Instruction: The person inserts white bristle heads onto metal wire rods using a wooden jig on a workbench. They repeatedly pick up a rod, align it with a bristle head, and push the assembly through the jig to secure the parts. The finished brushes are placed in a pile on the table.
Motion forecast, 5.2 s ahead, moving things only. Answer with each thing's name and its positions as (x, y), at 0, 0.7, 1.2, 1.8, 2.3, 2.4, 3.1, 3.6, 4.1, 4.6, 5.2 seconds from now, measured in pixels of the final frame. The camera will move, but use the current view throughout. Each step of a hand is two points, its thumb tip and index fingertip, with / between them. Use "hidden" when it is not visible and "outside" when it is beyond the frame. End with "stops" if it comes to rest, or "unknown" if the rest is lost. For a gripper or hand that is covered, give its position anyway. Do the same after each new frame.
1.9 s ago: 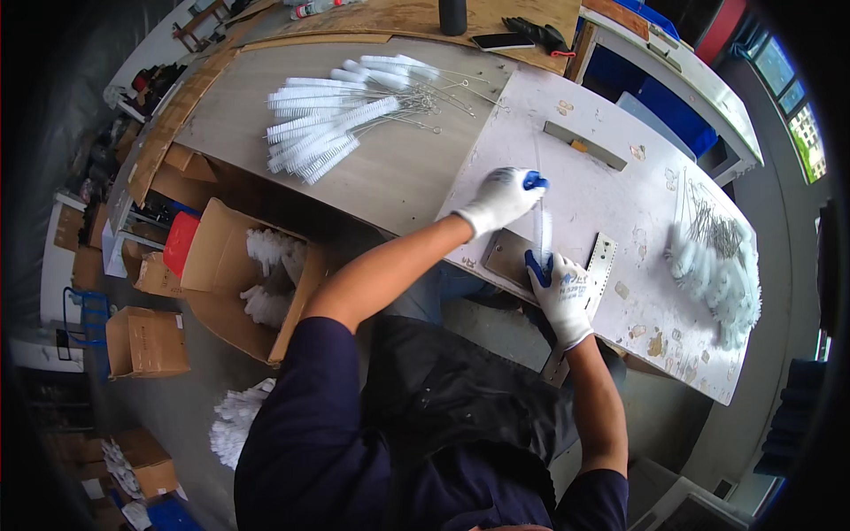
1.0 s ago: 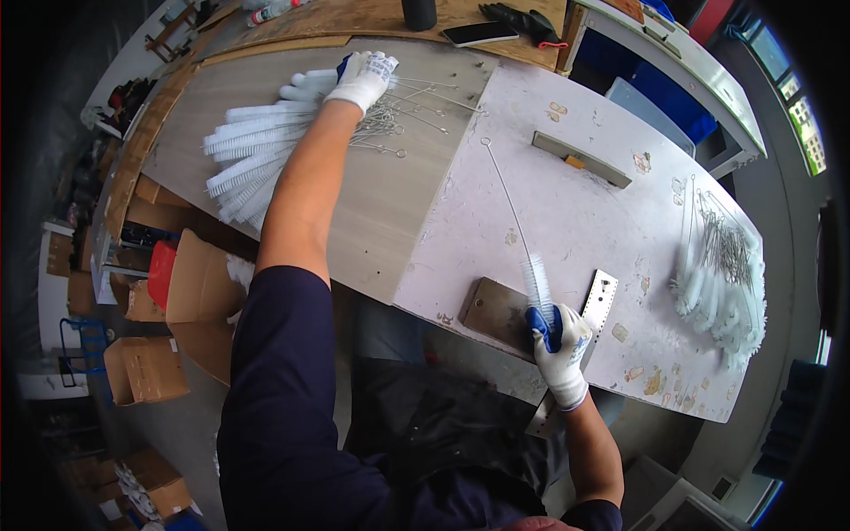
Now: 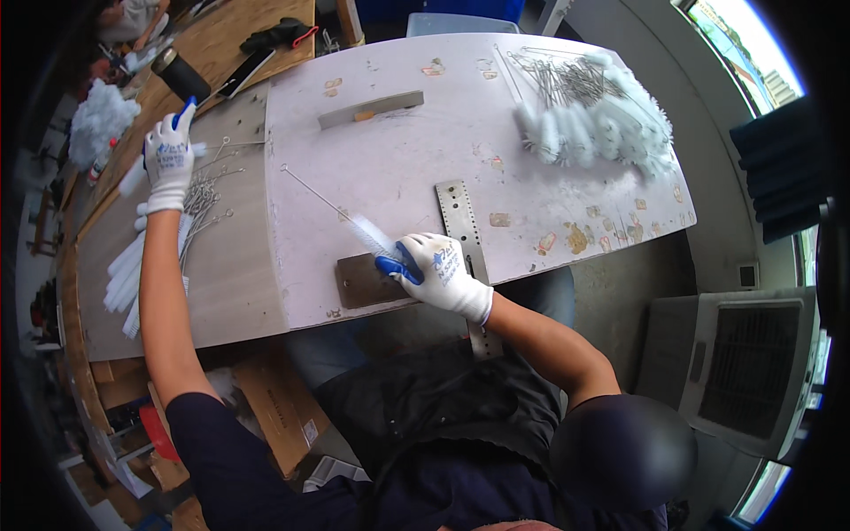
white bristle brush with wire handle: (371, 236) (538, 128) stops
white bristle brush with wire handle: (138, 173) (302, 261) (350, 260) (375, 212) (375, 213) (381, 218) (384, 186) (375, 261) (461, 308) (393, 293) (385, 293)
left hand: (184, 134)/(191, 102) (306, 252)/(304, 227) (324, 166)/(339, 145) (368, 171)/(376, 163) (365, 174)/(378, 163) (367, 174)/(380, 163) (387, 176)/(398, 169) (362, 246)/(370, 234) (432, 290)/(455, 286) (376, 315)/(385, 338) (359, 315)/(367, 324)
right hand: (391, 268)/(403, 255) (561, 163)/(538, 187) (386, 282)/(384, 267) (376, 235)/(393, 231) (380, 236)/(399, 226) (395, 247)/(402, 224) (397, 266)/(393, 252) (406, 275)/(407, 266) (399, 268)/(405, 264) (410, 290)/(420, 261) (423, 273)/(425, 258)

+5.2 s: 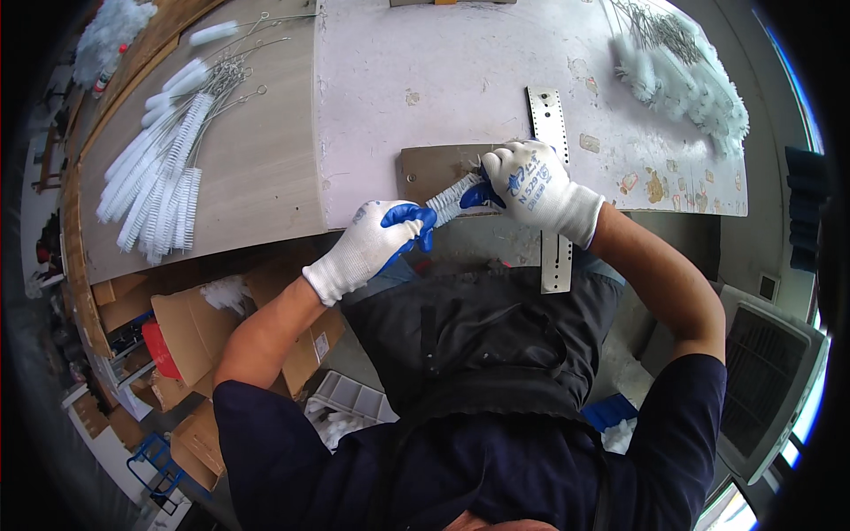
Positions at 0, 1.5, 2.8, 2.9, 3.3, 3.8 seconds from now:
white bristle brush with wire handle: (449, 202) (469, 131) hidden hidden (602, 64) (602, 64)
white bristle brush with wire handle: hidden (171, 77) (221, 26) (221, 9) (160, 23) (400, 82)
left hand: (421, 222)/(427, 235) (472, 77)/(487, 74) (248, 11)/(243, 11) outside/(239, 1) (187, 9)/(189, 5) (382, 34)/(396, 13)
right hand: (497, 186)/(502, 170) (469, 194)/(489, 181) (650, 81)/(639, 95) (653, 83)/(642, 99) (618, 92)/(611, 115) (421, 138)/(428, 142)

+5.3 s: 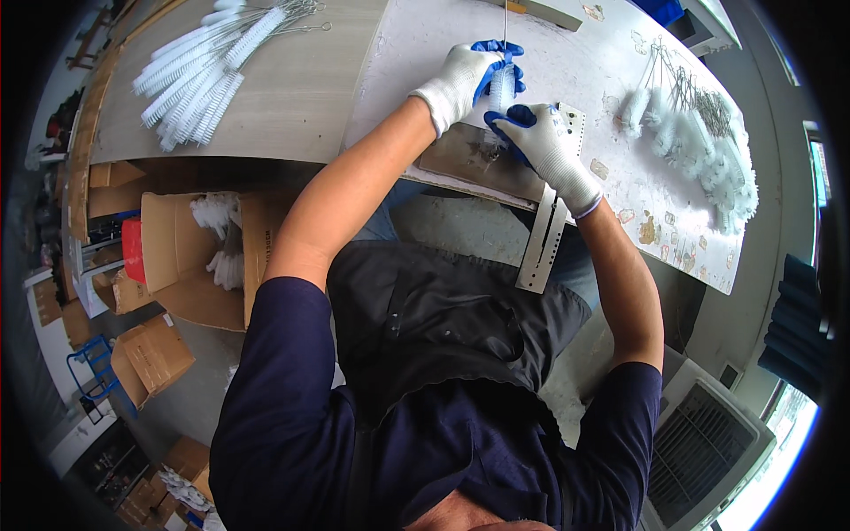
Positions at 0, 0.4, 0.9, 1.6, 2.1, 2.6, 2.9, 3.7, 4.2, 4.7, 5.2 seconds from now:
white bristle brush with wire handle: (502, 88) (500, 105) (495, 87) (515, 86) (501, 102) (461, 159) (529, 214) (473, 181) (462, 173) (437, 155) (475, 112)
left hand: (507, 56)/(520, 55) (510, 65)/(523, 60) (500, 61)/(516, 58) (608, 116)/(616, 94) (626, 112)/(636, 92) (443, 164)/(450, 145) (509, 211)/(525, 215) (447, 202)/(452, 219) (430, 187)/(435, 189) (371, 156)/(378, 135) (478, 59)/(487, 54)
right hand: (489, 116)/(511, 120) (511, 147)/(526, 136) (497, 158)/(487, 136) (477, 157)/(474, 153) (479, 159)/(474, 158) (493, 165)/(493, 163) (500, 157)/(509, 160) (502, 183)/(518, 152) (498, 184)/(516, 162) (490, 180)/(508, 166) (479, 172)/(501, 166)

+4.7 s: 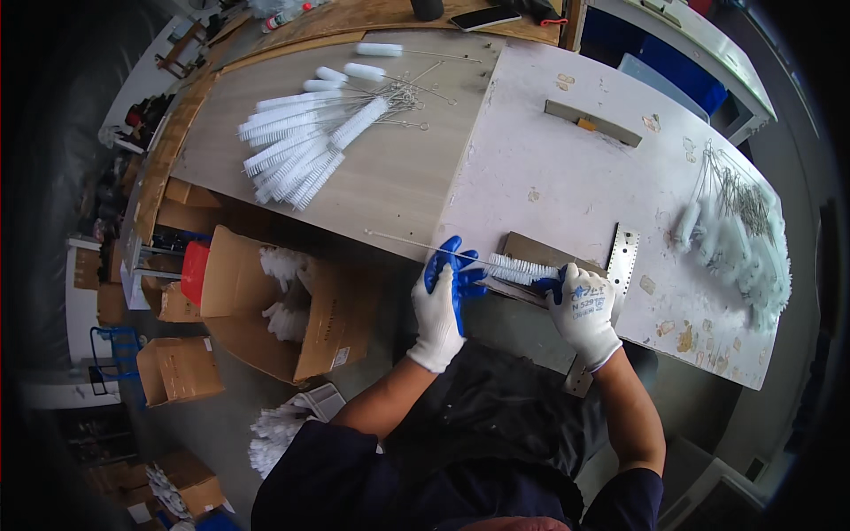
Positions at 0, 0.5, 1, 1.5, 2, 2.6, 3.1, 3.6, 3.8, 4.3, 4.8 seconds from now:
white bristle brush with wire handle: (507, 268) (542, 230) (555, 224) (559, 217) (710, 225) (701, 231) stops
white bristle brush with wire handle: (359, 123) (359, 123) (359, 123) (362, 123) (473, 213) (509, 238) (508, 242) (566, 221) stops
left hand: (451, 261)/(459, 242) (549, 178)/(558, 172) (464, 119)/(459, 102) (388, 115)/(393, 96) (486, 186)/(485, 168) (513, 200)/(523, 187) (512, 200)/(522, 188) (560, 181)/(573, 173) (577, 180)/(587, 177) (577, 186)/(586, 185) (570, 192)/(583, 190)
right hand: (550, 293)/(567, 281) (541, 285)/(560, 280) (546, 265)/(564, 268) (550, 265)/(568, 261) (710, 236)/(680, 238) (664, 246)/(640, 253) (676, 249)/(656, 250) (561, 240)/(564, 239) (572, 227)/(570, 228) (563, 228)/(572, 221) (560, 282)/(549, 250)

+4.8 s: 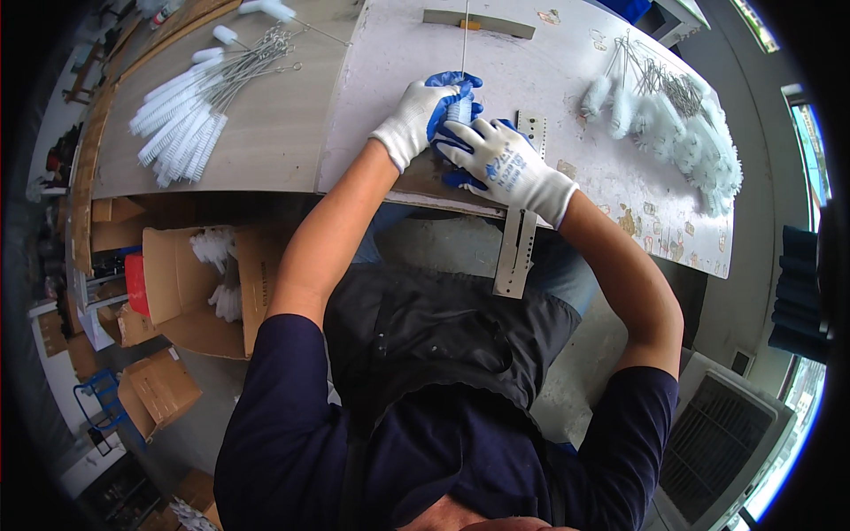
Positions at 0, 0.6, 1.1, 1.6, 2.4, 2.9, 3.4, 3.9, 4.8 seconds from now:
white bristle brush with wire handle: (596, 96) (596, 96) (611, 81) (615, 81) (608, 72) stops
white bristle brush with wire handle: (622, 112) (622, 112) (622, 112) (636, 96) stops
white bristle brush with wire handle: (460, 113) (461, 104) (454, 106) (458, 101) (500, 129) (504, 229) (447, 196) (419, 198) (459, 136)
left hand: (460, 89)/(476, 86) (458, 77)/(463, 72) (604, 110)/(603, 87) (617, 130)/(627, 108) (547, 84)/(550, 43) (482, 211)/(504, 207) (434, 207)/(439, 222) (381, 217)/(381, 189) (450, 91)/(466, 88)
right hand: (466, 181)/(446, 149) (448, 175)/(449, 163) (440, 180)/(434, 180) (443, 178)/(427, 173) (457, 177)/(455, 174) (462, 173)/(471, 174) (459, 190)/(483, 176) (462, 204)/(480, 183) (445, 197)/(465, 187)

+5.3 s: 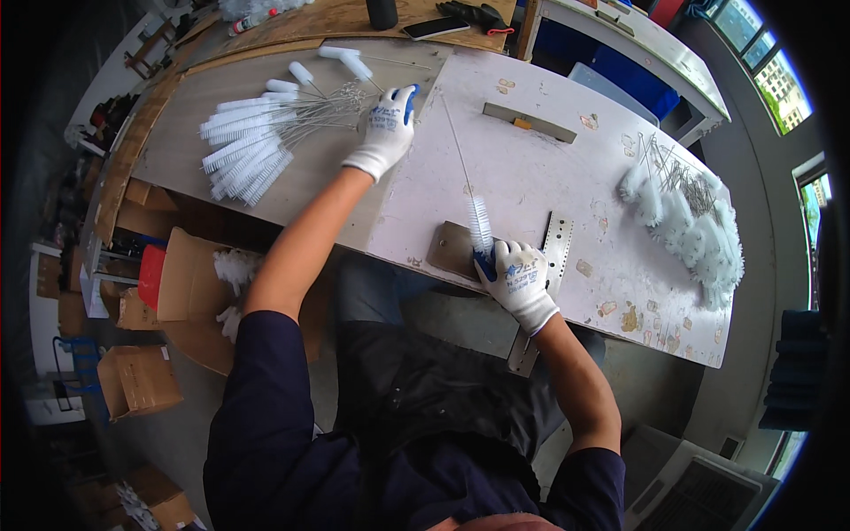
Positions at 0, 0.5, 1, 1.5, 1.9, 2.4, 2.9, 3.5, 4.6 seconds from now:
white bristle brush with wire handle: (479, 219) (537, 198) (634, 185) stops
white bristle brush with wire handle: (357, 68) (407, 57) (390, 127) (525, 197) (508, 220) (502, 214) (503, 212) (513, 205) (508, 316)
left hand: (414, 112)/(419, 97) (444, 140)/(473, 130) (439, 193)/(465, 183) (554, 194)/(592, 173) (516, 134)/(530, 126) (511, 164)/(523, 164) (511, 175)/(523, 173) (521, 184)/(530, 184) (520, 301)/(537, 307)
right hand: (479, 261)/(498, 255) (519, 240)/(526, 232) (661, 238)/(631, 239) (506, 224)/(528, 185) (503, 209)/(497, 205) (499, 197)/(504, 200) (516, 258)/(522, 228) (500, 262)/(500, 247) (506, 252)/(522, 259)

